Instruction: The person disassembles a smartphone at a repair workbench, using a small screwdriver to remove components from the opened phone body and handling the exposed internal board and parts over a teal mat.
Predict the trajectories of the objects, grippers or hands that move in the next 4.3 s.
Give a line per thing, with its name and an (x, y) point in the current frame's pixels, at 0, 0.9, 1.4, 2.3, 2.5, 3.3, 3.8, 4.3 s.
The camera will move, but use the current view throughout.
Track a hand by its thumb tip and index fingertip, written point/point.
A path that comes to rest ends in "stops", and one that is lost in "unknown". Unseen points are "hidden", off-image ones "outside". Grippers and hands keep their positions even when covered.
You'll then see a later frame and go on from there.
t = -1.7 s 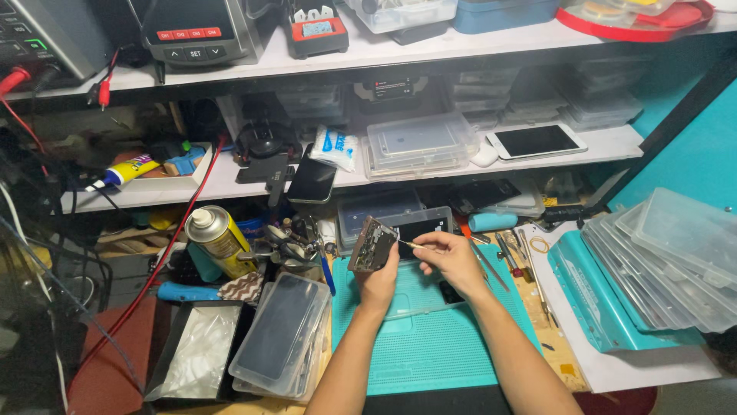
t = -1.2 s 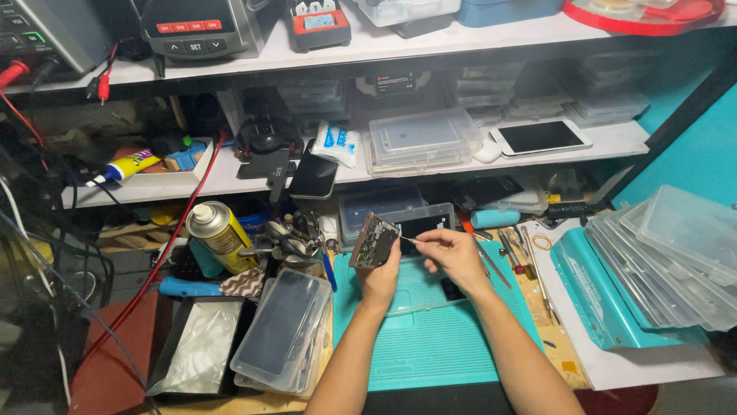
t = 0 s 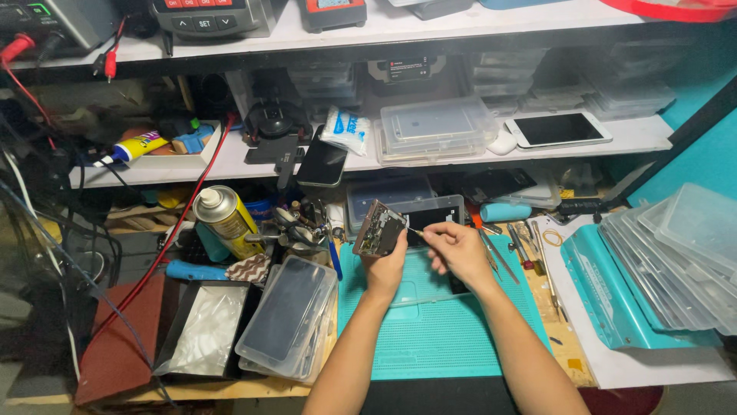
opened smartphone body: (379, 229) (364, 220) (371, 223) (376, 218) (368, 218) (374, 223) (427, 233) (398, 228)
small precision screwdriver: (431, 237) (466, 224) (434, 239) (454, 238) (456, 243) (398, 290) stops
left hand: (405, 231)/(396, 221) (395, 227)/(383, 201) (404, 232)/(396, 205) (396, 229)/(388, 210) (386, 226)/(380, 205) (388, 248)/(396, 238) (432, 237)/(443, 234) (387, 225)/(418, 220)
right hand: (427, 237)/(424, 232) (448, 221)/(448, 219) (428, 241)/(425, 232) (446, 245)/(452, 238) (447, 251)/(451, 238) (427, 268)/(413, 254) (474, 265)/(493, 267) (478, 264)/(494, 265)

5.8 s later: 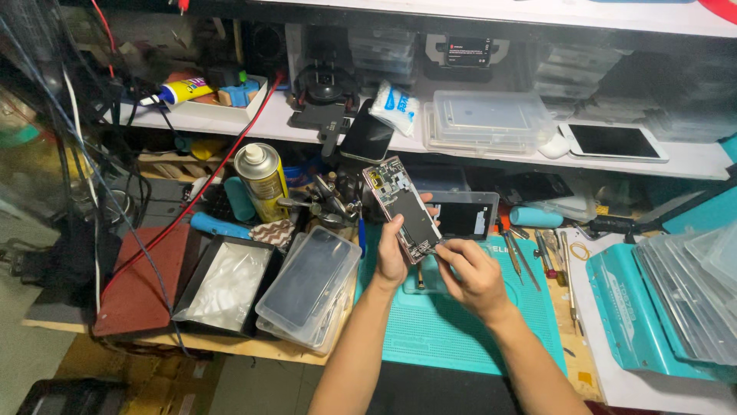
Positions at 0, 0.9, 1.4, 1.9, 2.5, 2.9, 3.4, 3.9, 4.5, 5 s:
opened smartphone body: (402, 209) (413, 211) (419, 219) (433, 232) (438, 236) (439, 236) (439, 235) (441, 238) (447, 241) (451, 241)
metal tweezers: (449, 258) (462, 245) (476, 233) (476, 242) (481, 241) stops
left hand: (397, 215)/(423, 196) (424, 222)/(433, 202) (418, 215)/(440, 207) (435, 231)/(451, 229) (443, 239)/(457, 233) (443, 229)/(458, 230) (430, 222)/(451, 227) (444, 236)/(453, 236) (449, 239)/(455, 241) (451, 241)/(457, 244)
right hand: (440, 259)/(440, 248) (459, 248)/(461, 239) (474, 239)/(478, 223) (465, 239)/(465, 226) (472, 236)/(473, 228) (474, 237)/(474, 229) (468, 243)/(470, 231) stops

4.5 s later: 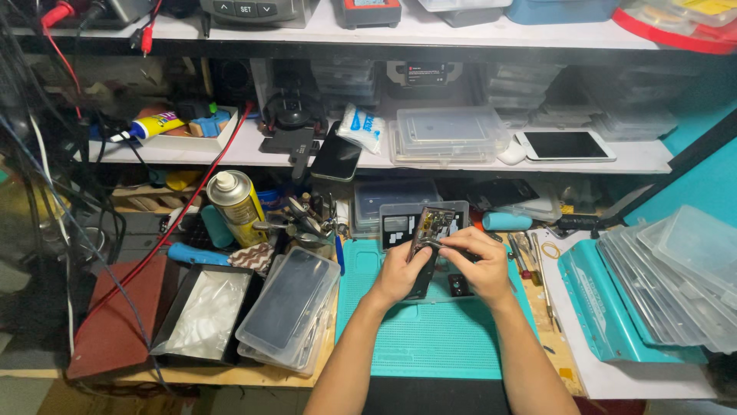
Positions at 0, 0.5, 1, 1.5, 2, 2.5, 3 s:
metal tweezers: (457, 250) (459, 250) (460, 249) (461, 249) (461, 249) (459, 249) (476, 233)
left hand: (429, 250)/(435, 251) (430, 251)/(437, 254) (431, 251)/(438, 252) (429, 251)/(437, 253) (430, 251)/(438, 254) (427, 249)/(436, 253) (412, 234)/(431, 233)
right hand: (444, 253)/(443, 241) (444, 253)/(443, 241) (447, 252)/(445, 241) (446, 252)/(446, 241) (448, 251)/(448, 241) (444, 251)/(443, 242) (461, 234)/(461, 222)

